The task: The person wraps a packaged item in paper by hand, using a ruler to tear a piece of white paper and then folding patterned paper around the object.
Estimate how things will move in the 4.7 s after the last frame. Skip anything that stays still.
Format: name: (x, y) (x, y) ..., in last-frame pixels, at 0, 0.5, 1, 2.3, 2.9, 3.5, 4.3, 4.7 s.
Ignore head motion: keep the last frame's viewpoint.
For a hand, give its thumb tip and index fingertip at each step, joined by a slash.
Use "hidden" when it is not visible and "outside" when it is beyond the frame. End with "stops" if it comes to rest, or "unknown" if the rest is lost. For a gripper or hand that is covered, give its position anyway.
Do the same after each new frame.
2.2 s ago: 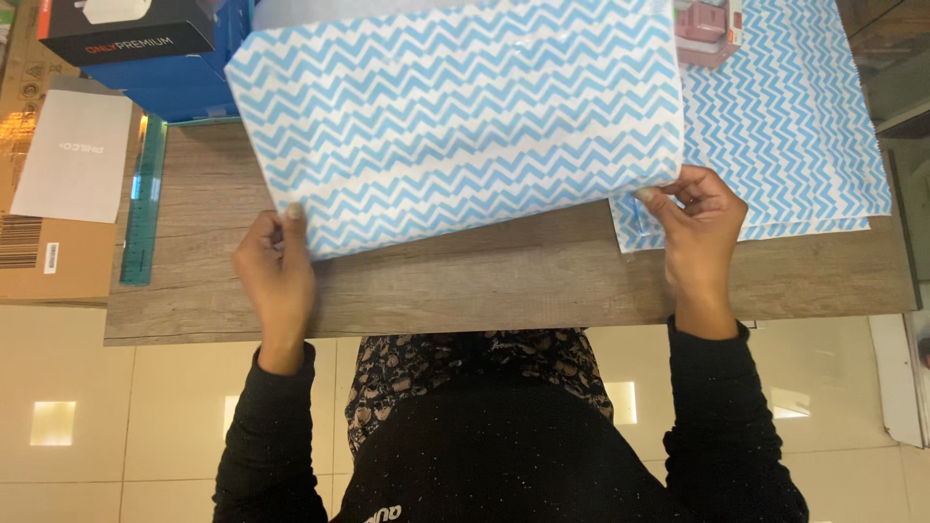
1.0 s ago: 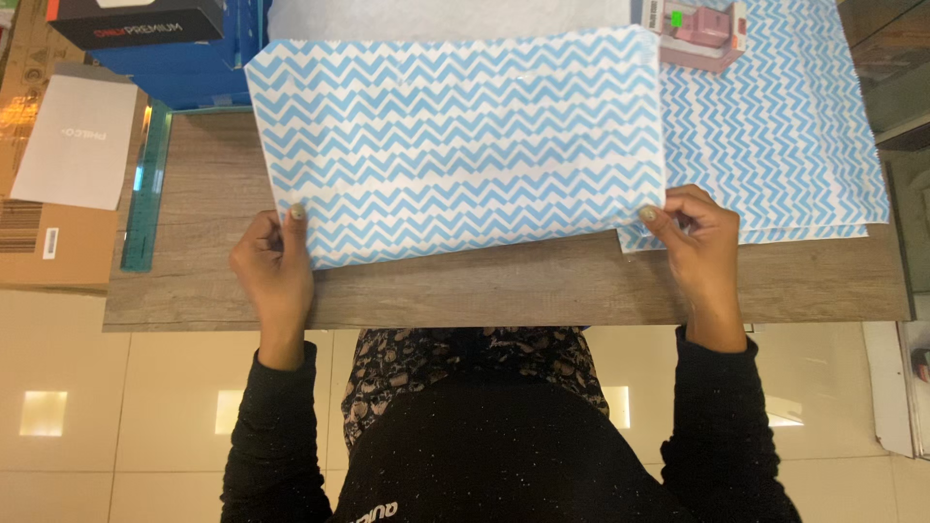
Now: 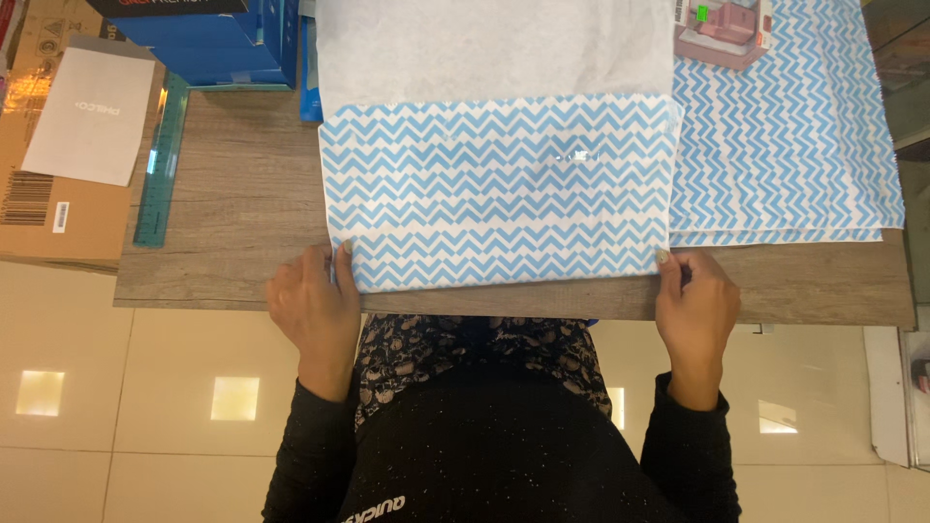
blue chevron wrapping paper sheet with white back: (497, 142) (516, 149) (517, 160) (518, 146) (492, 161) (513, 151) (512, 135) (498, 138)
left hand: (345, 251)/(332, 260) (357, 248)/(346, 256) (359, 255)/(343, 268) (351, 227)/(332, 246) (343, 245)/(324, 240) (470, 266)/(382, 217) (489, 255)/(422, 195) (496, 281)/(496, 270)
right hand: (671, 252)/(667, 272) (673, 277)/(675, 287) (666, 285)/(671, 292) (672, 246)/(681, 255) (656, 263)/(674, 267) (611, 266)/(665, 260) (576, 259)/(656, 236) (520, 281)/(512, 274)

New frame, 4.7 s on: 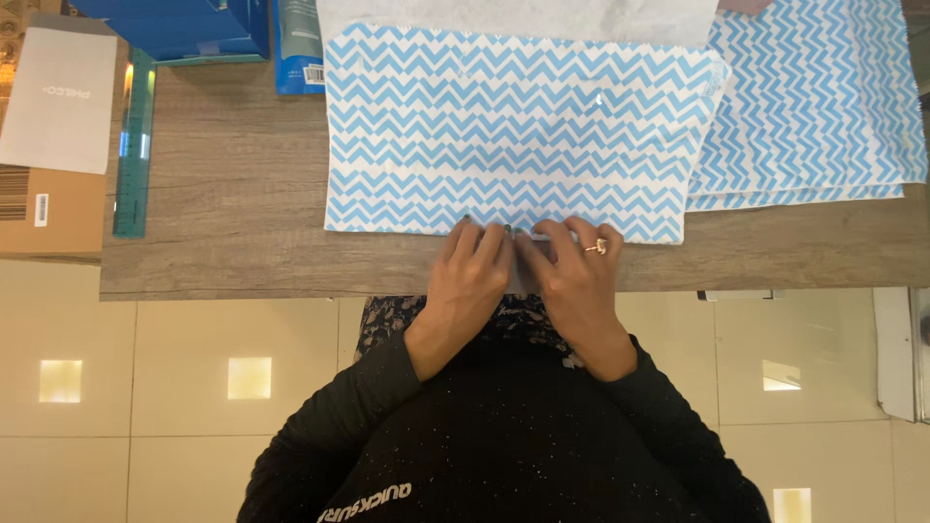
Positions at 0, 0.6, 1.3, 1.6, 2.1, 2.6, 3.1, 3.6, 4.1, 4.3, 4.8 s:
blue chevron wrapping paper sheet with white back: (516, 94) (517, 87) (528, 79) (519, 82) (512, 91) (515, 94) (503, 96) (499, 102) (495, 107) (496, 106) (496, 93)
left hand: (504, 248)/(505, 237) (505, 251)/(507, 228) (317, 241)/(318, 229) (374, 197)/(328, 166) (341, 206)/(327, 207) (327, 203)/(317, 209) (322, 209)/(311, 223) (372, 216)/(344, 210) (543, 304)/(541, 254) (542, 304)/(541, 251) (528, 298)/(524, 253)
right hand: (528, 250)/(520, 242) (692, 260)/(691, 231) (536, 257)/(546, 234) (638, 217)/(652, 195) (677, 220)/(683, 223) (680, 219)/(683, 222) (671, 215)/(676, 212) (665, 211)/(671, 208) (656, 211)/(673, 203) (570, 265)/(579, 254) (573, 278)/(595, 253)

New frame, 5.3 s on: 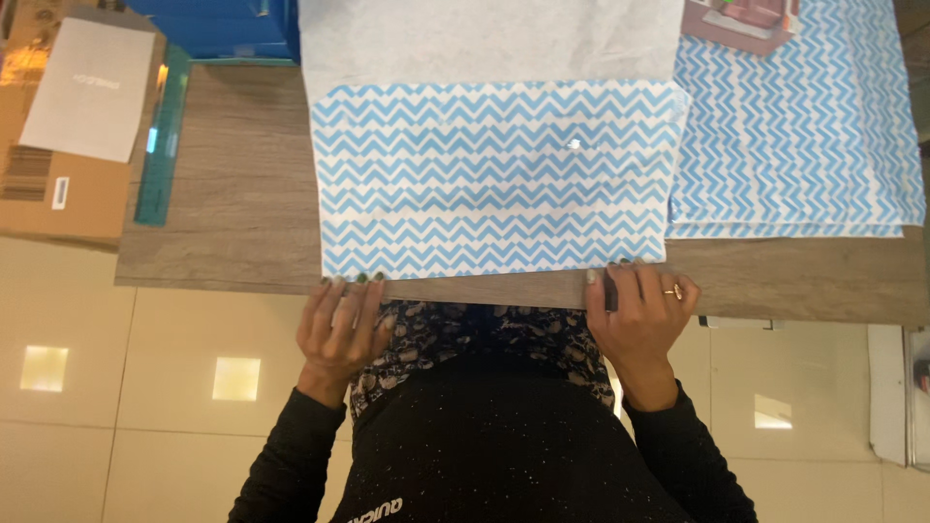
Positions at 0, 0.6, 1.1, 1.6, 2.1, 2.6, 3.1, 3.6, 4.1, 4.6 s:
blue chevron wrapping paper sheet with white back: (494, 128) (507, 125) (508, 139) (508, 136) (491, 126) (475, 121) (475, 115) (500, 112) (510, 116) (536, 104)
left hand: (394, 314)/(381, 277) (333, 259)/(326, 265) (392, 265)/(384, 266) (428, 311)/(403, 281) (513, 333)/(478, 279) (507, 322)/(476, 268) (513, 320)/(476, 264) (374, 312)/(331, 276) (306, 150)/(274, 116) (350, 93)/(356, 97)
right hand: (594, 274)/(608, 272) (599, 274)/(608, 273) (591, 279)/(599, 267) (528, 297)/(536, 276) (531, 289)/(513, 270) (582, 284)/(562, 273) (566, 272)/(544, 251) (535, 285)/(528, 273) (626, 167)/(725, 75) (692, 105)/(732, 57)

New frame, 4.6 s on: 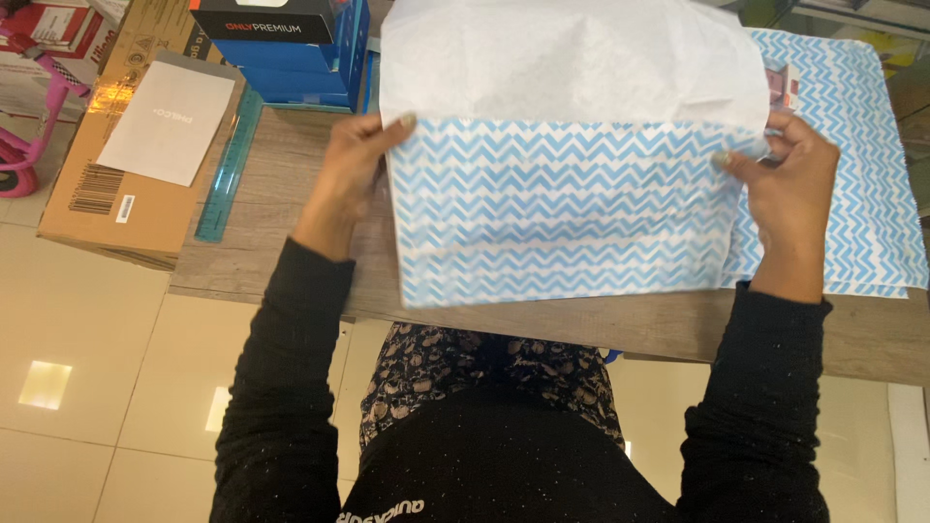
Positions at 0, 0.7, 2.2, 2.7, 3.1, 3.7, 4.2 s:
blue chevron wrapping paper sheet with white back: (570, 148) (469, 183) (413, 233) (414, 267) (502, 245) (542, 234) (528, 242)
translucent blue plastic ruler: (230, 164) (230, 164) hidden hidden hidden (215, 127) (132, 131)
left hand: (414, 126)/(418, 130) (340, 250)/(345, 232) (215, 369)/(137, 353) (284, 250)/(224, 208) (199, 171)/(199, 158) (216, 113)/(214, 119) (154, 134)/(163, 136)
right hand: (711, 156)/(746, 117) (772, 22)/(785, 6) (641, 207)/(663, 146) (617, 218)/(622, 155) (724, 181)/(735, 145) (762, 188)/(762, 165) (734, 185)/(735, 161)

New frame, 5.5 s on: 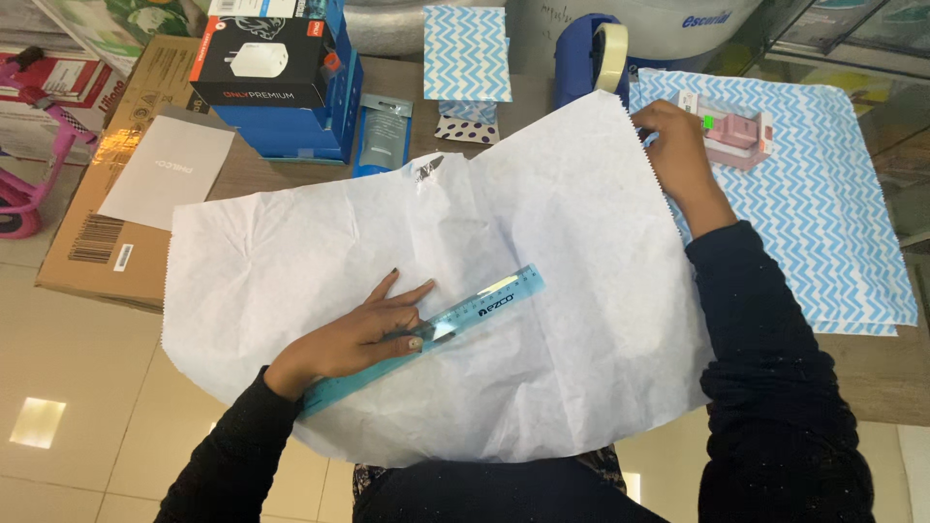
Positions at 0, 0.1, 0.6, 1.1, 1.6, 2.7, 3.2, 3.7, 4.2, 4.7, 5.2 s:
blue chevron wrapping paper sheet with white back: (443, 298) (449, 293) (431, 320) stops
translucent blue plastic ruler: (421, 340) (423, 331) (399, 287) (535, 259) (522, 262) (518, 273) (547, 284) (503, 276) (520, 279) stops
left hand: (427, 340)/(406, 348) (426, 336)/(406, 344) (406, 285)/(397, 283) (524, 236)/(494, 237) (535, 275)/(523, 207) (497, 276)/(538, 259) (532, 271)/(546, 263) (515, 267)/(508, 223) (533, 259)/(524, 203) (528, 267)/(524, 203) (527, 266)/(523, 200)
right hand: (621, 134)/(629, 129) (640, 128)/(643, 117) (659, 246)/(669, 226) (667, 228)/(659, 238) (681, 219)/(670, 231) (676, 227)/(664, 236) (676, 228)/(666, 238) (674, 228)/(664, 236) (674, 230)/(668, 234) (689, 204)/(679, 214) (688, 200)/(697, 221)

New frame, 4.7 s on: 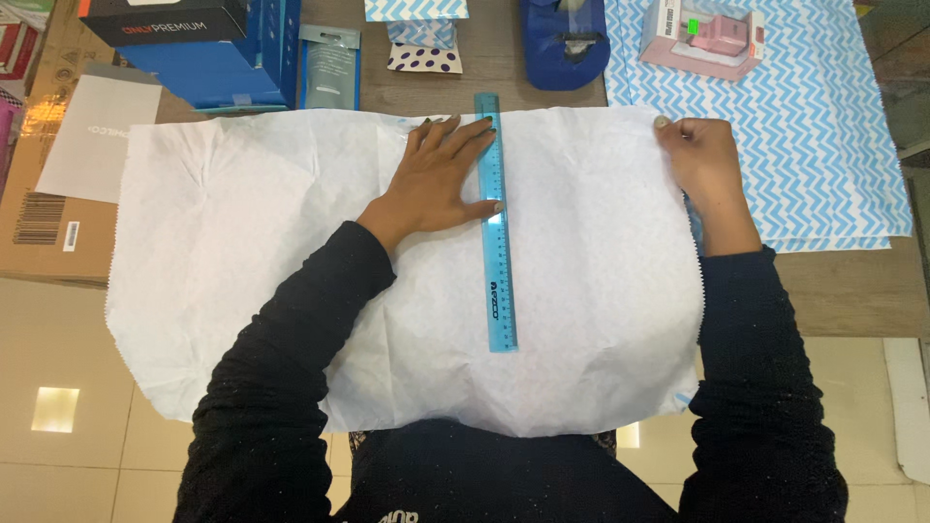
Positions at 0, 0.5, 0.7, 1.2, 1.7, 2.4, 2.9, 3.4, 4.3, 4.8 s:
right hand: (673, 127)/(662, 140) (671, 121)/(680, 144) (662, 156)/(655, 167) (658, 172)/(653, 182) (652, 176)/(651, 186) (646, 188)/(648, 203) (673, 137)/(675, 163) (645, 182)/(645, 170) (649, 126)/(634, 139) (651, 131)/(641, 141)

